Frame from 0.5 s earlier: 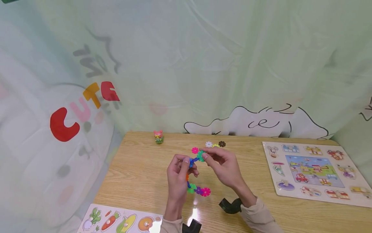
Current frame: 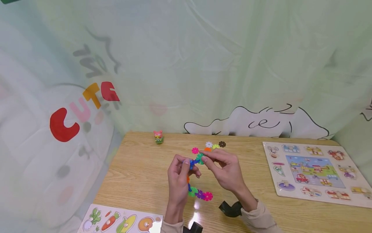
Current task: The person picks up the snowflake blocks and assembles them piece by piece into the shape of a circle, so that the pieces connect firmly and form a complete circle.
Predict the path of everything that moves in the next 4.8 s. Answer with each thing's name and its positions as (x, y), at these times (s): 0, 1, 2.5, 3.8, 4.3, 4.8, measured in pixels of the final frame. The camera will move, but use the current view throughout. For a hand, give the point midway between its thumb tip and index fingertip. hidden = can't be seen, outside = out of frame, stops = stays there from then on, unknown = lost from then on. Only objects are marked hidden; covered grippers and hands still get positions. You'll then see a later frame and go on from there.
teal green snowflake block: (200, 159) (196, 161) (189, 158) (189, 158) (190, 160) (190, 161)
orange snowflake block: (208, 150) (208, 150) (215, 157) (198, 157) (199, 160) (198, 161)
right hand: (211, 158) (208, 159) (222, 157) (207, 159) stops

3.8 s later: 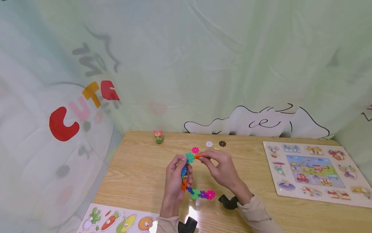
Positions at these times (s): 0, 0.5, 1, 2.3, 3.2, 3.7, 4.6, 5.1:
teal green snowflake block: (189, 158) (190, 160) (190, 161) (186, 162) (186, 161) (180, 161) (187, 165) (189, 166)
orange snowflake block: (199, 157) (199, 160) (199, 161) (193, 160) (192, 159) (186, 160) (193, 165) (196, 165)
yellow snowflake block: (216, 149) (216, 149) (216, 149) (218, 156) (215, 154) (215, 149) (201, 161) (201, 161)
left hand: (196, 159) (196, 161) (197, 161) (193, 161) (193, 161) (188, 162) (194, 166) (196, 167)
right hand: (207, 159) (207, 161) (206, 161) (224, 161) (221, 153) (224, 148) (213, 160) (212, 161)

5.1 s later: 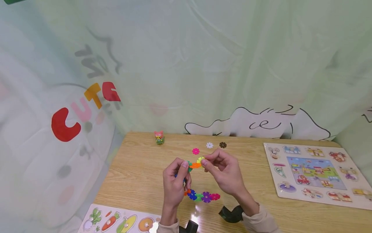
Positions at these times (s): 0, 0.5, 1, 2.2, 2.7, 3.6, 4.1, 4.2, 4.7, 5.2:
multicolored snowflake block chain: (188, 192) (189, 190) (190, 190) (186, 193) (185, 194) (181, 193) (176, 192) (175, 192) (177, 192) (181, 192)
teal green snowflake block: (189, 166) (188, 167) (190, 167) (186, 168) (185, 170) (180, 171) (173, 169) (172, 170) (173, 170) (176, 169)
orange snowflake block: (196, 166) (195, 165) (197, 165) (192, 166) (191, 168) (185, 165) (178, 164) (177, 164) (177, 163) (180, 163)
yellow snowflake block: (201, 161) (205, 160) (203, 161) (198, 163) (197, 165) (191, 164) (183, 160) (182, 161) (182, 160) (185, 159)
pink snowflake block: (196, 151) (196, 151) (196, 151) (196, 151) (196, 151) (196, 151) (196, 151) (195, 152) (204, 161) (207, 158)
left hand: (196, 168) (195, 167) (197, 168) (197, 162) (197, 164) (194, 161) (186, 159) stops
right hand: (213, 162) (216, 159) (214, 162) (209, 162) (208, 164) (215, 154) (206, 152) (204, 153) (210, 163) (214, 159)

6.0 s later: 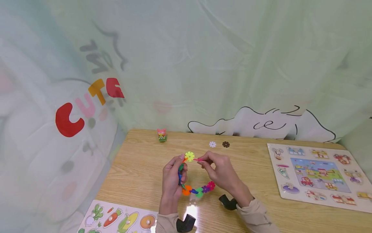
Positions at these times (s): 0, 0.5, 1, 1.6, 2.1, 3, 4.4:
multicolored snowflake block chain: (186, 190) (187, 190) (186, 189) (187, 189) (188, 190) (187, 191) (175, 190)
teal green snowflake block: (181, 168) (183, 169) (182, 169) (183, 169) (184, 169) (180, 171) (168, 171)
yellow snowflake block: (189, 157) (191, 157) (191, 157) (192, 157) (192, 158) (187, 159) (173, 158)
pink snowflake block: (198, 160) (199, 158) (199, 158) (200, 159) (200, 160) (195, 160) (180, 160)
white snowflake block: (213, 144) (213, 144) (213, 144) (213, 144) (213, 144) (213, 144) (217, 154)
left hand: (193, 157) (195, 158) (196, 158) (197, 159) (197, 158) (192, 161) (180, 159)
right hand: (209, 162) (210, 162) (210, 161) (210, 161) (208, 162) (216, 156) (223, 153)

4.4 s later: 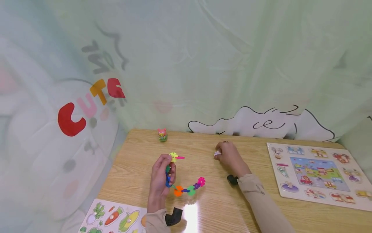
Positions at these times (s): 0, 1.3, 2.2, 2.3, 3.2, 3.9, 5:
multicolored snowflake block chain: (175, 189) (189, 191) (191, 190) (192, 190) (196, 191) (194, 196) (191, 199)
teal green snowflake block: (169, 170) (181, 171) (176, 170) (177, 170) (188, 176) (186, 179) (185, 182)
yellow snowflake block: (173, 157) (188, 157) (190, 160) (190, 160) (190, 162) (189, 166) (188, 169)
pink snowflake block: (181, 158) (196, 159) (199, 162) (199, 162) (198, 163) (195, 163) (193, 164)
white snowflake block: (217, 153) (205, 159) (208, 162) (208, 162) (205, 161) (202, 160) (199, 159)
brown snowflake block: (226, 142) (226, 142) (226, 142) (226, 142) (226, 142) (226, 142) (230, 150)
left hand: (180, 158) (194, 158) (197, 162) (197, 162) (199, 164) (202, 159) (200, 161)
right hand: (223, 153) (215, 157) (217, 161) (217, 161) (214, 159) (218, 155) (235, 151)

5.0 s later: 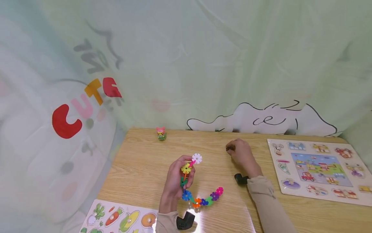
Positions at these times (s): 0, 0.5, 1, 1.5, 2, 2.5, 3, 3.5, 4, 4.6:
multicolored snowflake block chain: (190, 199) (190, 196) (192, 193) (193, 193) (193, 193) (194, 194) (193, 195) (195, 193) (196, 187) (202, 187)
yellow snowflake block: (187, 169) (186, 169) (183, 167) (186, 169) (187, 170) (189, 170) (188, 170) (188, 169) (179, 165) (184, 166)
pink snowflake block: (192, 164) (190, 163) (187, 161) (191, 161) (192, 162) (193, 163) (193, 163) (193, 161) (181, 157) (185, 158)
white snowflake block: (197, 159) (195, 158) (192, 157) (195, 157) (196, 157) (198, 157) (198, 159) (198, 157) (184, 151) (188, 152)
brown snowflake block: (230, 148) (223, 150) (206, 155) (204, 159) (204, 158) (205, 159) (205, 161) (205, 159) (192, 150) (197, 151)
left hand: (199, 161) (199, 160) (196, 158) (199, 158) (200, 158) (202, 158) (203, 159) (202, 158) (189, 155) (192, 156)
right hand: (235, 148) (229, 155) (215, 158) (212, 160) (214, 160) (215, 160) (214, 162) (216, 158) (238, 153) (235, 158)

